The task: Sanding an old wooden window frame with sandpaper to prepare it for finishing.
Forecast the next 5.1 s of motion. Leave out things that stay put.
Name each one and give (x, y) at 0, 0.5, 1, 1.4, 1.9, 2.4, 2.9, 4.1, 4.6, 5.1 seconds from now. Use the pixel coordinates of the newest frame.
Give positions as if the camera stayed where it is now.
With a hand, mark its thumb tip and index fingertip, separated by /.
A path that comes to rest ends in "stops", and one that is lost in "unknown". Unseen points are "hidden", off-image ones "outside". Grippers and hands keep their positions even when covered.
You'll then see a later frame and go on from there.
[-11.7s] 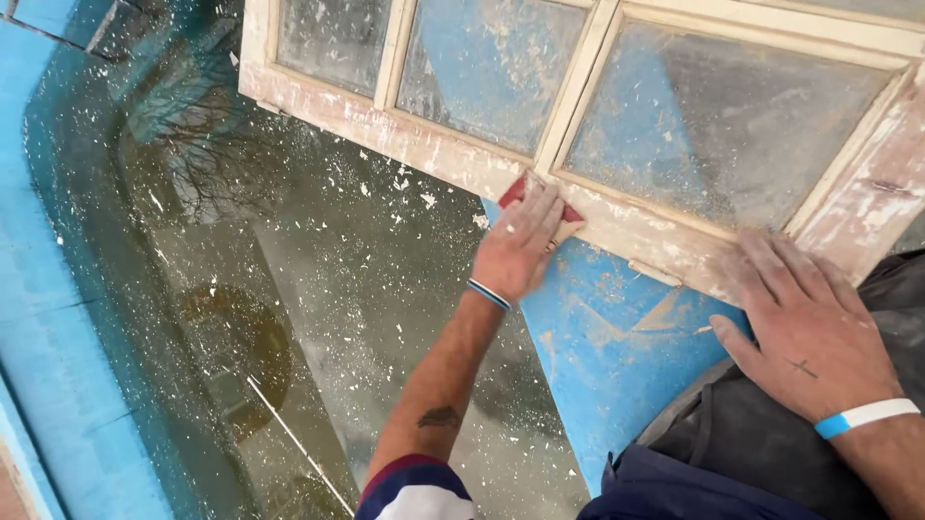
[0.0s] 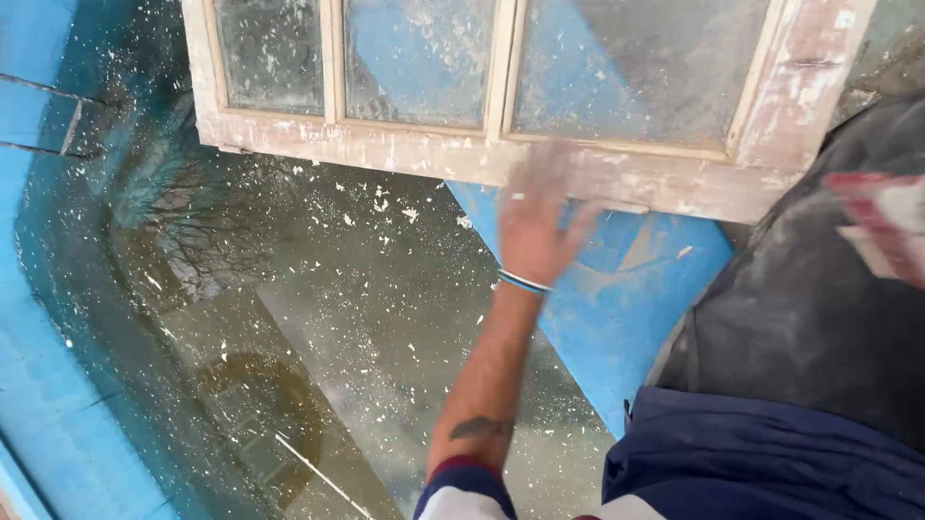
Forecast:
red folded sandpaper: (885, 224) (874, 151) outside (595, 117) (638, 122) (663, 134) (607, 123) (689, 144) (600, 121) (654, 138)
left hand: (602, 219)/(576, 160) (535, 213)/(502, 158) (536, 243)/(488, 222) (559, 219)/(511, 200) (563, 216)/(507, 200) (573, 213)/(508, 195) (581, 221)/(515, 198) (583, 214)/(510, 196) stops

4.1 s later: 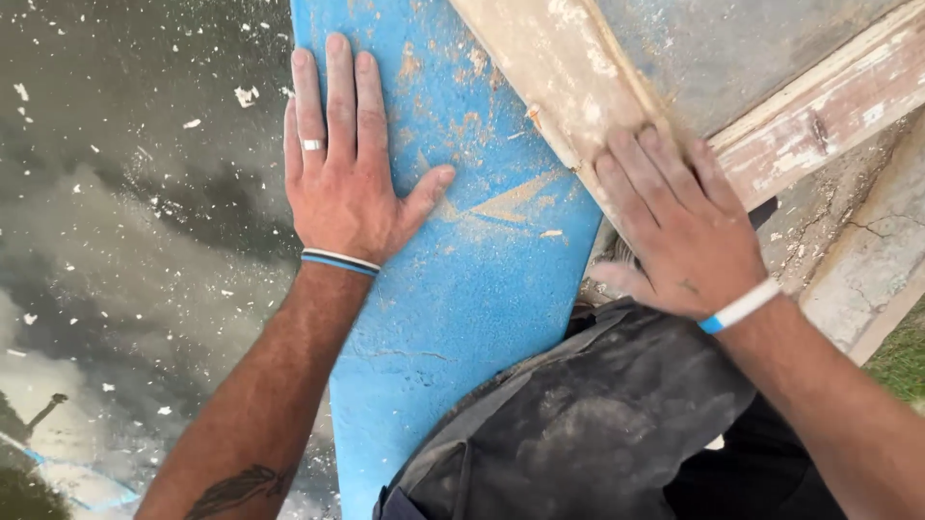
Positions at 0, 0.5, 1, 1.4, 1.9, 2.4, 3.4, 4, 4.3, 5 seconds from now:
red folded sandpaper: (653, 159) (571, 32) (621, 118) (609, 49) (612, 74) (611, 41) (620, 63) (626, 75) outside (583, 6)
left hand: (462, 167)/(368, 66) (463, 177)/(369, 77) (465, 169)/(374, 64) (474, 180)/(388, 74) (467, 167)/(378, 56) (472, 170)/(391, 64) (455, 165)/(396, 73) (457, 164)/(393, 72) (447, 168)/(384, 77) (443, 173)/(380, 84)
right hand: (591, 267)/(599, 140) (531, 208)/(537, 53) (572, 242)/(570, 105) (567, 198)/(550, 61) (585, 213)/(566, 89) (569, 163)/(554, 52) (501, 20)/outside (572, 143)/(573, 47) (540, 97)/outside (510, 74)/outside

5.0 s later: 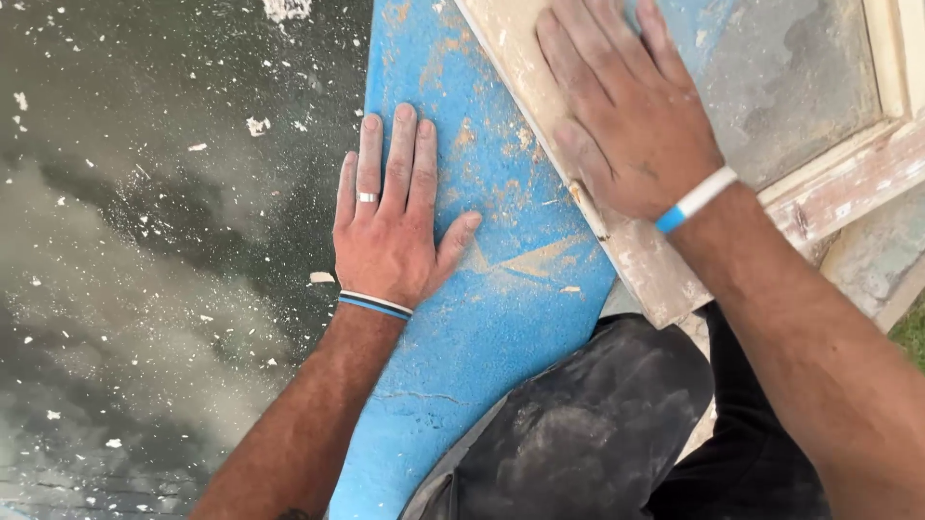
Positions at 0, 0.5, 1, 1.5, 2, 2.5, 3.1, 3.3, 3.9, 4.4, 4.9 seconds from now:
red folded sandpaper: (630, 76) (636, 100) (628, 54) (648, 100) (617, 36) (587, 46) (551, 57) (564, 85) (549, 13) (531, 7) (514, 1)
left hand: (481, 211)/(426, 127) (479, 209)/(422, 121) (482, 217)/(428, 135) (483, 211)/(429, 124) (482, 216)/(421, 129) (483, 218)/(420, 128) (486, 221)/(423, 136) (548, 189)/(563, 120) (526, 112)/outside (456, 42)/outside (508, 98)/(527, 10)
right hand: (558, 131)/(549, 35) (595, 175)/(585, 84) (580, 135)/(575, 42) (591, 169)/(598, 81) (552, 148)/(566, 25) (518, 200)/(518, 77) (517, 171)/(507, 68) (616, 125)/(610, 3) (655, 174)/(739, 30) (644, 192)/(730, 55) (628, 218)/(731, 78)

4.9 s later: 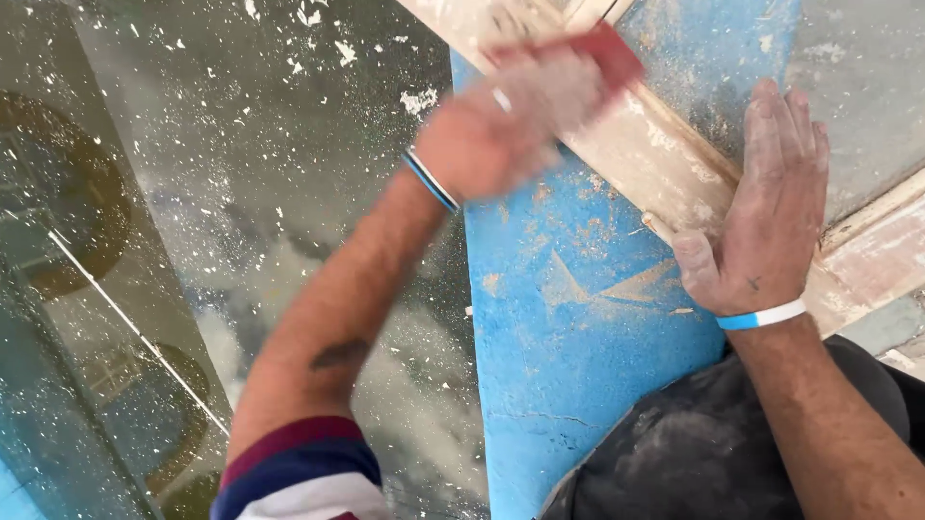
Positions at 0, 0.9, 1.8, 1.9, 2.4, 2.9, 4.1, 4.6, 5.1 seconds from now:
red folded sandpaper: (567, 61) (512, 91) (635, 137) (604, 115) (752, 219) outside outside outside outside
left hand: (564, 135)/(577, 66) (544, 137)/(552, 87) (606, 177)/(644, 153) (603, 167)/(644, 146) (704, 228)/(709, 205) outside outside outside outside
right hand: (669, 230)/(753, 111) (685, 282)/(680, 177) outside outside outside outside outside outside outside

